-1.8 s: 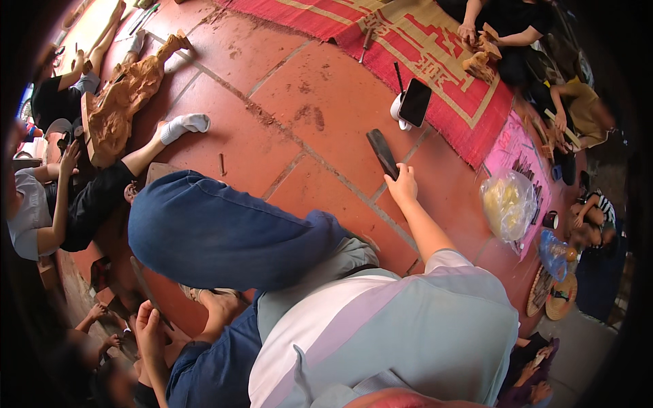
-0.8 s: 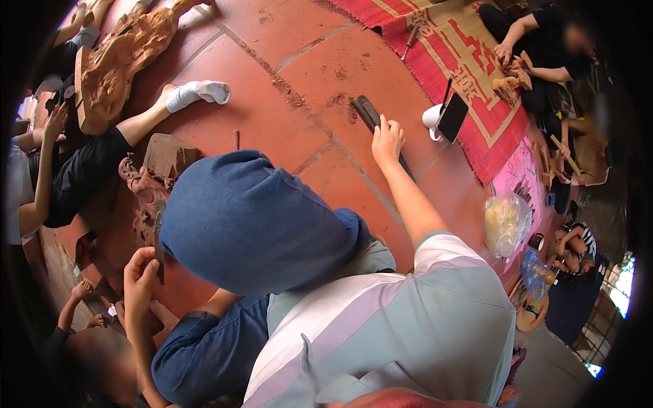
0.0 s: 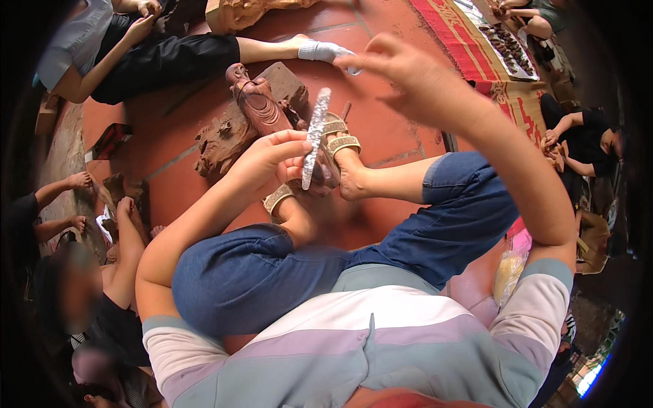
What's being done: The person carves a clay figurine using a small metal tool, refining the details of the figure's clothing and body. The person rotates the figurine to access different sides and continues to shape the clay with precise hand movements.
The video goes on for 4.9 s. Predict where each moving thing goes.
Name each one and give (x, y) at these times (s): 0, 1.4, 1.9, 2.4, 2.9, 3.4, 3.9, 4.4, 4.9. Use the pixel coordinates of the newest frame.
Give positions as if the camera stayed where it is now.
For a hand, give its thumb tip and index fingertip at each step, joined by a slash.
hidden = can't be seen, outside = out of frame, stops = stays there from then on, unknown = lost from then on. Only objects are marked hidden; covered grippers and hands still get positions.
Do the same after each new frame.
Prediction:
flat metal carving blade: (315, 139) (334, 130) (349, 148) (361, 144) (352, 148) (341, 145) (356, 130) (342, 137) (358, 121)
reddish-brown robed figurine: (272, 120) (275, 132) (284, 136) (294, 144) (299, 135) (299, 135) (300, 143) (295, 143) (301, 142)
left hand: (305, 142)/(309, 137) (286, 139)/(277, 132) (304, 156)/(292, 145) (310, 159)/(294, 145) (313, 184)/(316, 182) (309, 155)/(308, 157) (317, 151)/(287, 138) (318, 150)/(280, 141) (320, 150)/(283, 137)
right hand: (380, 88)/(349, 64) (317, 121)/(303, 126) (332, 137)/(322, 136) (345, 135)/(333, 136) (323, 171)/(326, 168) (323, 136)/(326, 126) (322, 129)/(325, 125) (301, 132)/(305, 131) (313, 123)/(319, 125)

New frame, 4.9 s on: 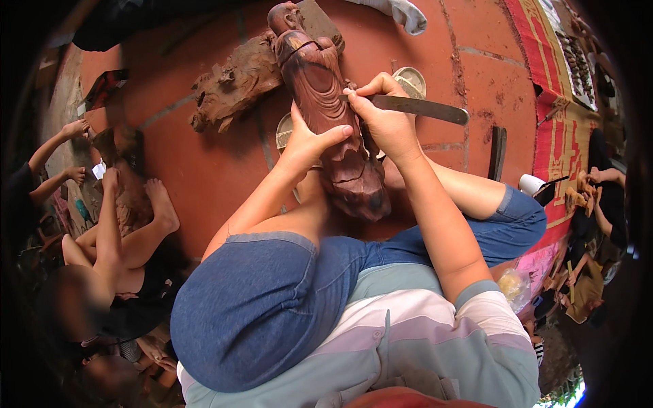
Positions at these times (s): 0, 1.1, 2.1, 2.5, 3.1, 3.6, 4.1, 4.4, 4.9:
flat metal carving blade: (410, 105) (404, 121) (376, 153) (384, 136) (376, 139) (383, 140) (379, 150) (391, 136) (368, 164)
left hand: (351, 129)/(305, 95) (349, 130)/(302, 100) (341, 130)/(304, 105) (340, 129)/(302, 102) (344, 130)/(294, 105) (343, 130)/(293, 107) (341, 130)/(301, 104) (344, 128)/(306, 99) (340, 131)/(302, 106)
right hand: (348, 93)/(356, 97) (355, 106)/(362, 102) (340, 118)/(347, 116) (340, 110)/(350, 107) (340, 111)/(348, 106) (342, 117)/(348, 113) (341, 118)/(349, 113) (344, 110)/(352, 110) (339, 120)/(345, 117)

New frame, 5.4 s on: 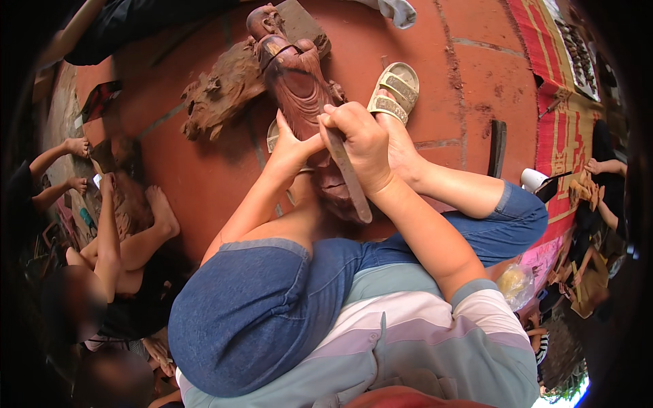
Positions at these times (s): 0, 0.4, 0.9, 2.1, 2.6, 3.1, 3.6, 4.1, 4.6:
flat metal carving blade: (345, 168) (354, 164) (354, 167) (348, 171) (351, 161) (358, 159) (363, 153) (358, 162) (358, 160)

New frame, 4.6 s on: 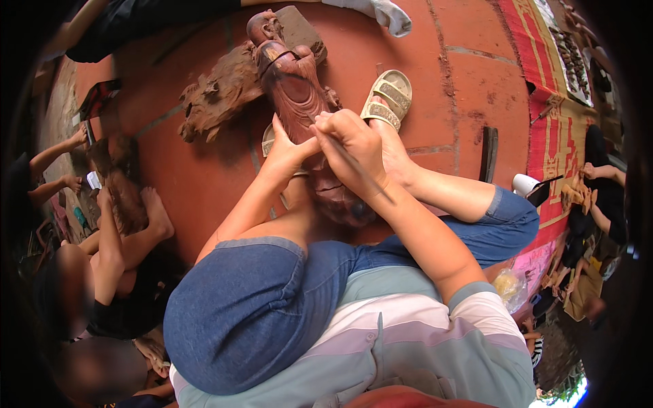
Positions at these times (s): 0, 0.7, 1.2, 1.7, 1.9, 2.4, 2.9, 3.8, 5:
flat metal carving blade: (353, 164) (347, 172) (349, 171) (343, 176) (344, 176) (347, 169) (345, 166) (351, 169) (359, 161)
left hand: (325, 138)/(276, 119) (328, 138)/(277, 117) (322, 136)/(289, 114) (319, 136)/(285, 111) (318, 137)/(286, 110) (329, 138)/(280, 113) (322, 137)/(289, 112) (324, 138)/(278, 115) unknown
right hand: (319, 130)/(322, 125) (320, 130)/(323, 125) (317, 129)/(323, 126) (310, 140)/(314, 133) (310, 139)/(315, 133) (322, 127)/(324, 122) (317, 131)/(320, 125) stops

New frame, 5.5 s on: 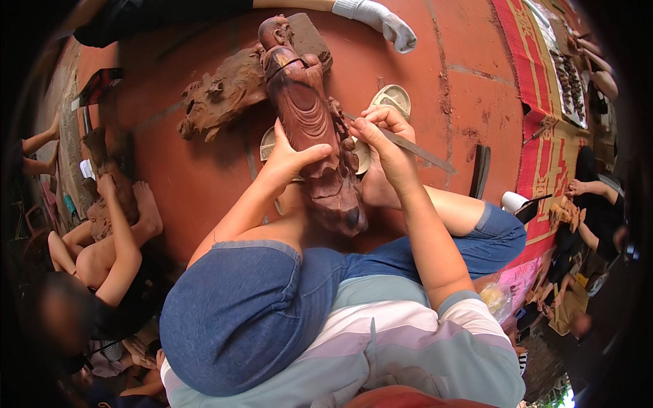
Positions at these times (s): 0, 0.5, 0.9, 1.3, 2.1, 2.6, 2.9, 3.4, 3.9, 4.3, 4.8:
flat metal carving blade: (401, 142) (374, 144) (330, 151) (355, 151) (361, 154) (363, 155) (366, 149) (363, 147) (357, 142) (366, 149) (361, 142)
reddish-brown robed figurine: (311, 124) (308, 125) (297, 111) (298, 113) (311, 124) stops
left hand: (329, 147)/(281, 117) (331, 147)/(291, 111) (321, 145)/(288, 112) (318, 146)/(286, 113) (332, 148)/(292, 112) stops
right hand: (356, 122)/(361, 119) (324, 132)/(333, 128) (306, 129)/(314, 126) (320, 136)/(328, 131) (317, 132)/(326, 131) (321, 132)/(331, 133) (321, 131)/(330, 131) (320, 127)/(327, 128) (313, 124)/(320, 127) (322, 129)/(330, 131) (317, 125)/(323, 127)

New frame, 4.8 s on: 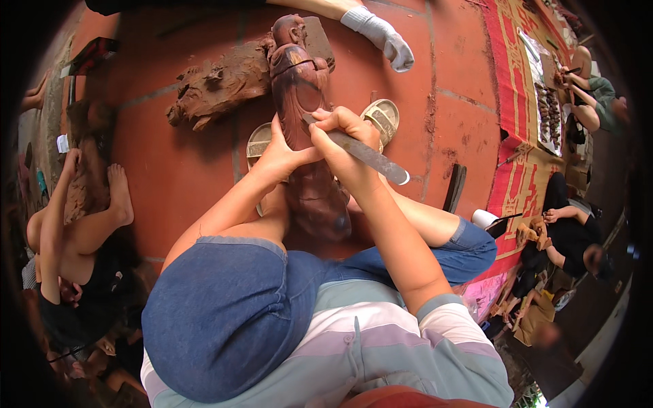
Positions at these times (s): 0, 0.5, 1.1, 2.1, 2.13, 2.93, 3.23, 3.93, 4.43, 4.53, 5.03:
flat metal carving blade: (358, 150) (365, 154) (361, 149) (352, 150) (352, 151) (351, 157) (354, 159) (342, 153) (352, 162) (351, 160) (373, 157)
left hand: (328, 152)/(288, 112) (329, 154)/(286, 113) (328, 152)/(287, 113) (325, 152)/(287, 113) (325, 152)/(287, 112) (324, 152)/(285, 113) (322, 152)/(273, 118) (322, 152)/(276, 116) stops

